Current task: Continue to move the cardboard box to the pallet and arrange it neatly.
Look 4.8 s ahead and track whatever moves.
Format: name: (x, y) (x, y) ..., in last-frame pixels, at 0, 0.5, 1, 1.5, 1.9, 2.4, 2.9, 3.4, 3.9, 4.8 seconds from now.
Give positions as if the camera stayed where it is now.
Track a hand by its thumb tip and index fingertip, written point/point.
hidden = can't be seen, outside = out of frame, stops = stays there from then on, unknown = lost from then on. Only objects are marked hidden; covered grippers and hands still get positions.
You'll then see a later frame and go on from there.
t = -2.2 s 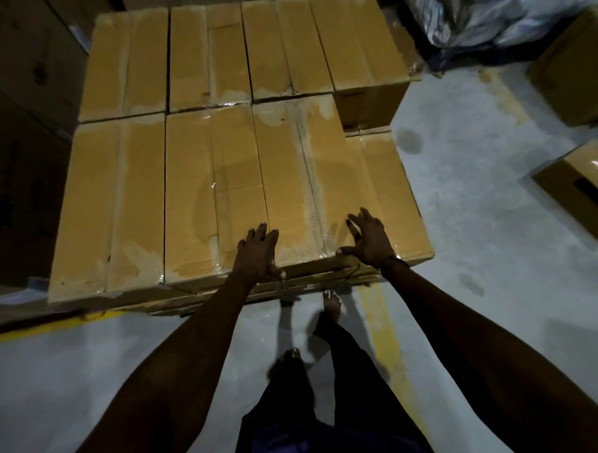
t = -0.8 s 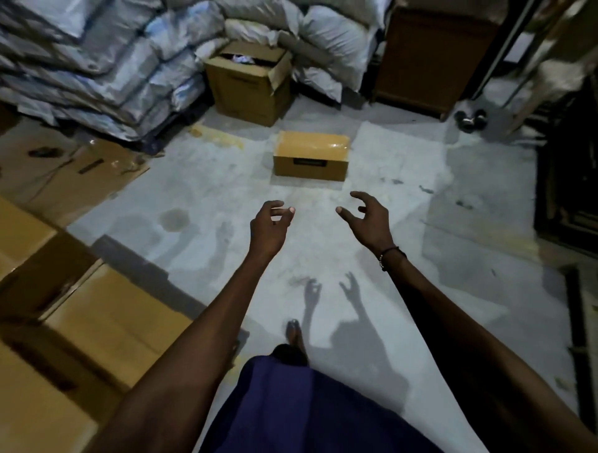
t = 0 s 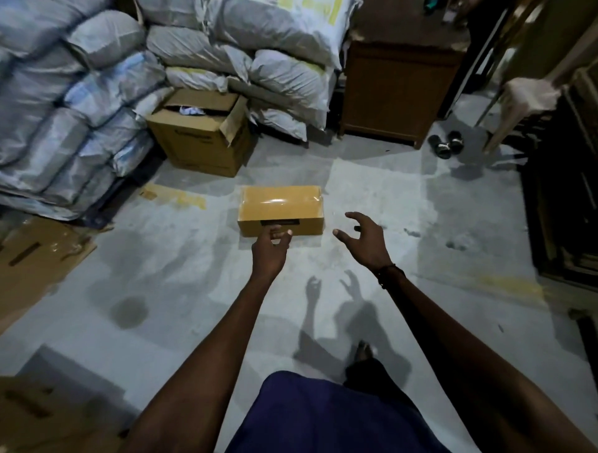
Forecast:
taped brown cardboard box: (281, 209) (281, 209) (281, 209) (281, 209) (281, 209) (276, 212) (278, 209) (263, 190) (262, 209) (219, 431)
left hand: (289, 230)/(282, 229) (309, 175)/(301, 177) (304, 153)/(290, 160) (303, 142)/(280, 152) (303, 163)/(277, 176) (300, 197)/(279, 209) (301, 197)/(280, 205) (291, 168)/(263, 180) (310, 171)/(276, 194) (276, 336)/(252, 446)
right hand: (335, 232)/(346, 217) (352, 171)/(355, 157) (329, 138)/(319, 127) (316, 130)/(293, 123) (305, 151)/(279, 146) (301, 195)/(280, 191) (303, 190)/(280, 189) (291, 158)/(258, 160) (302, 158)/(255, 164) (245, 319)/(170, 383)

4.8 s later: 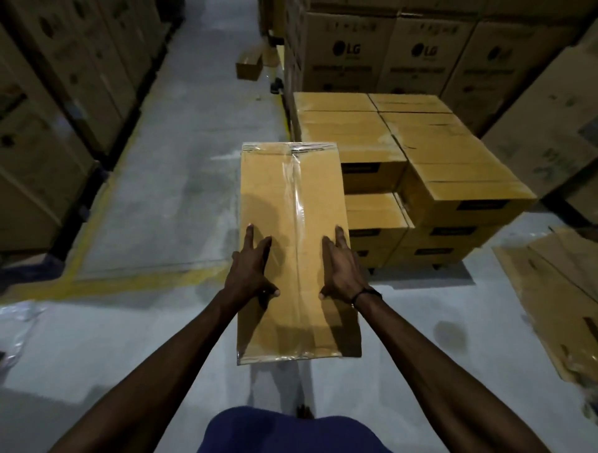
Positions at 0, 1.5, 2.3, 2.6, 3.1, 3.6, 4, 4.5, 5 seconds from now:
taped brown cardboard box: (296, 250) (347, 184) (355, 181) (356, 190) (355, 198) (358, 191) (357, 190) (361, 190) (365, 191)
left hand: (285, 300)/(269, 236) (314, 166)/(341, 153) (332, 147)/(355, 155) (329, 160)/(354, 160) (329, 168)/(349, 167) (303, 166)/(327, 164) (297, 170)/(322, 163) (300, 169)/(322, 164) (303, 168)/(324, 164)
right hand: (315, 296)/(328, 233) (316, 181)/(357, 178) (329, 174)/(363, 183) (335, 187)/(364, 187) (338, 198)/(361, 194) (321, 194)/(339, 193) (301, 195)/(328, 195) (306, 194)/(330, 196) (308, 194)/(333, 197)

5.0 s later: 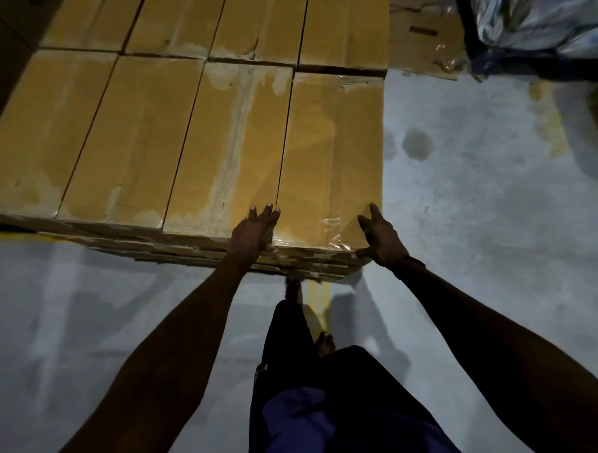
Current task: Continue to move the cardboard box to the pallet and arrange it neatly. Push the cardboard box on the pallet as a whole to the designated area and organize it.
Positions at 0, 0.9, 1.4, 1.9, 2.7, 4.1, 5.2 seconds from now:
taped brown cardboard box: (333, 159) (324, 61) stops
left hand: (271, 251)/(277, 209) (390, 169)/(376, 156) (471, 118)/(454, 109) (470, 5)/(457, 1) outside outside outside
right hand: (351, 259)/(361, 216) (479, 193)/(491, 184) (578, 125)/(583, 113) outside outside outside outside

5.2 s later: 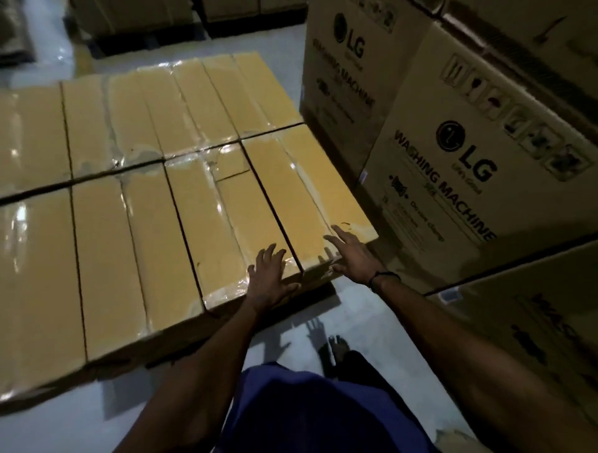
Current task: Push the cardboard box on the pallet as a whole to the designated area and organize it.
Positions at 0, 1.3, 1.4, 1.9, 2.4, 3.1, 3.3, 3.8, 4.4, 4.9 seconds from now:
left hand: (300, 287)/(284, 253) (300, 273)/(285, 241) (299, 274)/(285, 241) (259, 296)/(236, 261) (191, 324)/(169, 282) (191, 320)/(174, 280) (191, 324)/(172, 281) (95, 382)/(66, 342) (51, 381)/(39, 344) (53, 372)/(41, 338)
right hand: (334, 268)/(327, 237) (318, 260)/(302, 237) (317, 261)/(302, 237) (294, 277)/(281, 242) (210, 314)/(201, 271) (205, 308)/(203, 274) (204, 310)/(202, 274) (149, 348)/(142, 299) (77, 370)/(89, 322) (86, 356)/(91, 321)

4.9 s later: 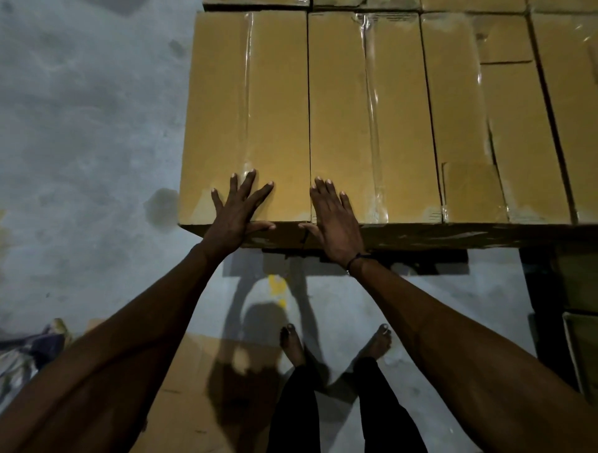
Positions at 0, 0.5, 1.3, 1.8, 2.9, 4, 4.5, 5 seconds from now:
left hand: (274, 223)/(269, 182) (273, 217)/(269, 178) (318, 228)/(309, 177) (317, 224)/(316, 179) (438, 225)/(448, 186) (420, 246)/(370, 212) (122, 303)/(73, 281) outside
right hand: (304, 221)/(316, 186) (302, 215)/(316, 185) (340, 224)/(339, 183) (340, 224)/(340, 180) (465, 220)/(468, 183) (536, 242)/(554, 173) (329, 258)/(338, 185) (77, 199)/(131, 149)

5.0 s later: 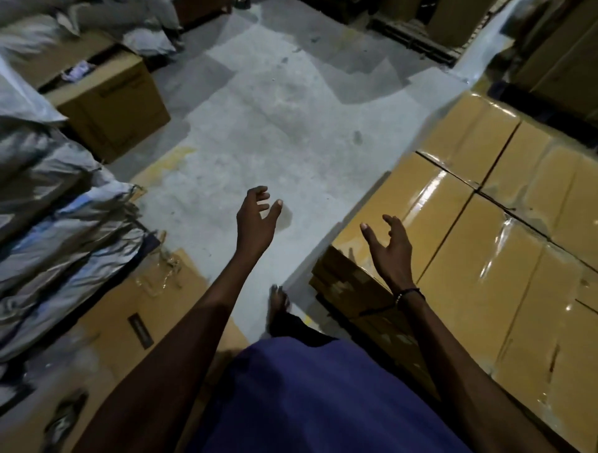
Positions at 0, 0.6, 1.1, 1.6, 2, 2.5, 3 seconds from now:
left hand: (278, 201)/(267, 191) (290, 122)/(287, 113) (301, 77)/(307, 72) (329, 92)/(341, 90) (340, 119)/(359, 121) (335, 192)/(348, 197) (338, 228)/(345, 226)
right hand: (365, 225)/(381, 216) (357, 165)/(370, 181) (340, 140)/(356, 164) (328, 148)/(340, 171) (318, 153)/(326, 181) (321, 202)/(328, 222) (323, 233)/(328, 242)

